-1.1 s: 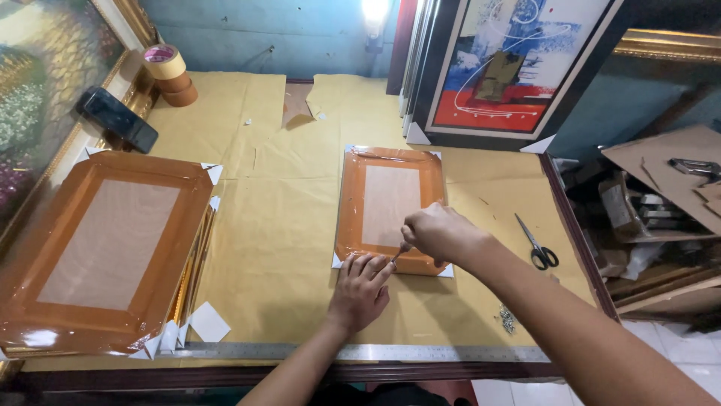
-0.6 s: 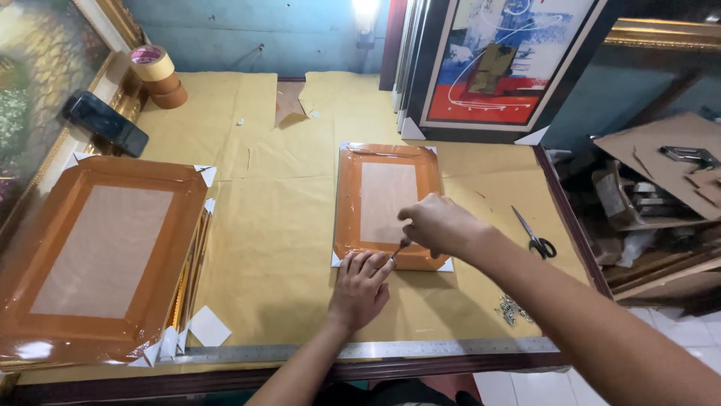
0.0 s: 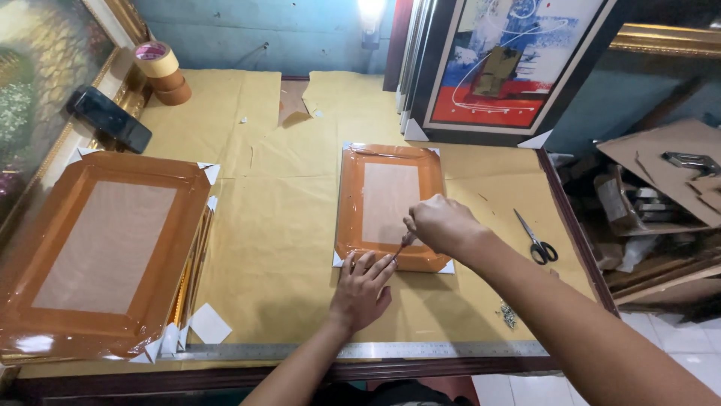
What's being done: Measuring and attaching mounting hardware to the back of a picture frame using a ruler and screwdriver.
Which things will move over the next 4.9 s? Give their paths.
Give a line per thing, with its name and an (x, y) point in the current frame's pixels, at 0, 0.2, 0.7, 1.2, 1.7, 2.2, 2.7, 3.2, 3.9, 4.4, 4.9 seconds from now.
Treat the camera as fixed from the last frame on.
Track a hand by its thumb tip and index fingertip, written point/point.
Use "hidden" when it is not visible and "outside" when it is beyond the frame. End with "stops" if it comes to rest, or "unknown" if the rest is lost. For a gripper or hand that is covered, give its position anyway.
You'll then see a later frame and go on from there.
screwdriver with red and clear handle: (407, 240) (410, 241) (411, 245) (409, 243) (406, 244) (408, 241) (410, 242) (412, 243) (411, 246) (434, 224) (442, 283)
left hand: (386, 290)/(396, 263) (386, 290)/(396, 263) (387, 290)/(395, 261) (386, 290)/(395, 262) (386, 290)/(395, 262) (387, 290)/(394, 262) (386, 289)/(395, 262) (387, 291)/(396, 263) (388, 290)/(396, 264) (384, 291)/(392, 264) (372, 228)/(374, 203)
right hand: (408, 221)/(416, 232) (412, 230)/(434, 228) (414, 229)/(432, 233) (412, 228)/(425, 238) (412, 233)/(415, 244) (422, 231)/(415, 238) (437, 234)/(415, 237) (427, 243)/(406, 227) (427, 242)/(409, 246) (465, 222)/(456, 222) (410, 293)/(413, 284)

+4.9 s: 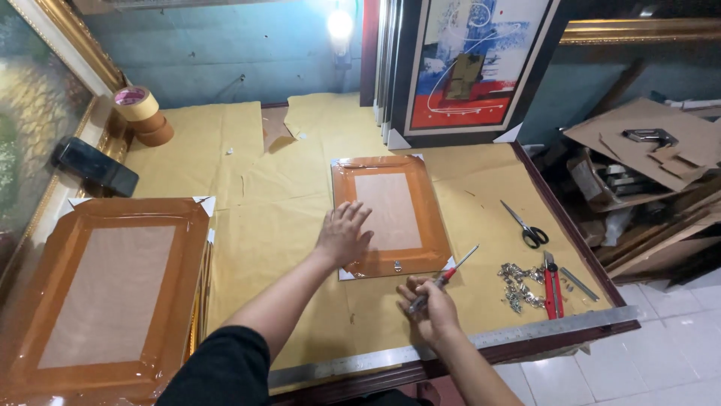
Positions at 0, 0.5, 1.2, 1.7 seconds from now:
small brown-taped picture frame: (388, 213) (381, 222) (391, 254) (394, 225)
screwdriver with red and clear handle: (446, 276) (439, 283) (480, 225) (480, 193)
left hand: (371, 234)/(369, 210) (360, 235)/(353, 219) (416, 318)/(395, 285) (429, 282)/(410, 251)
right hand: (417, 291)/(419, 282) (411, 294)/(417, 278) (461, 244)/(459, 230) (464, 213)/(461, 198)

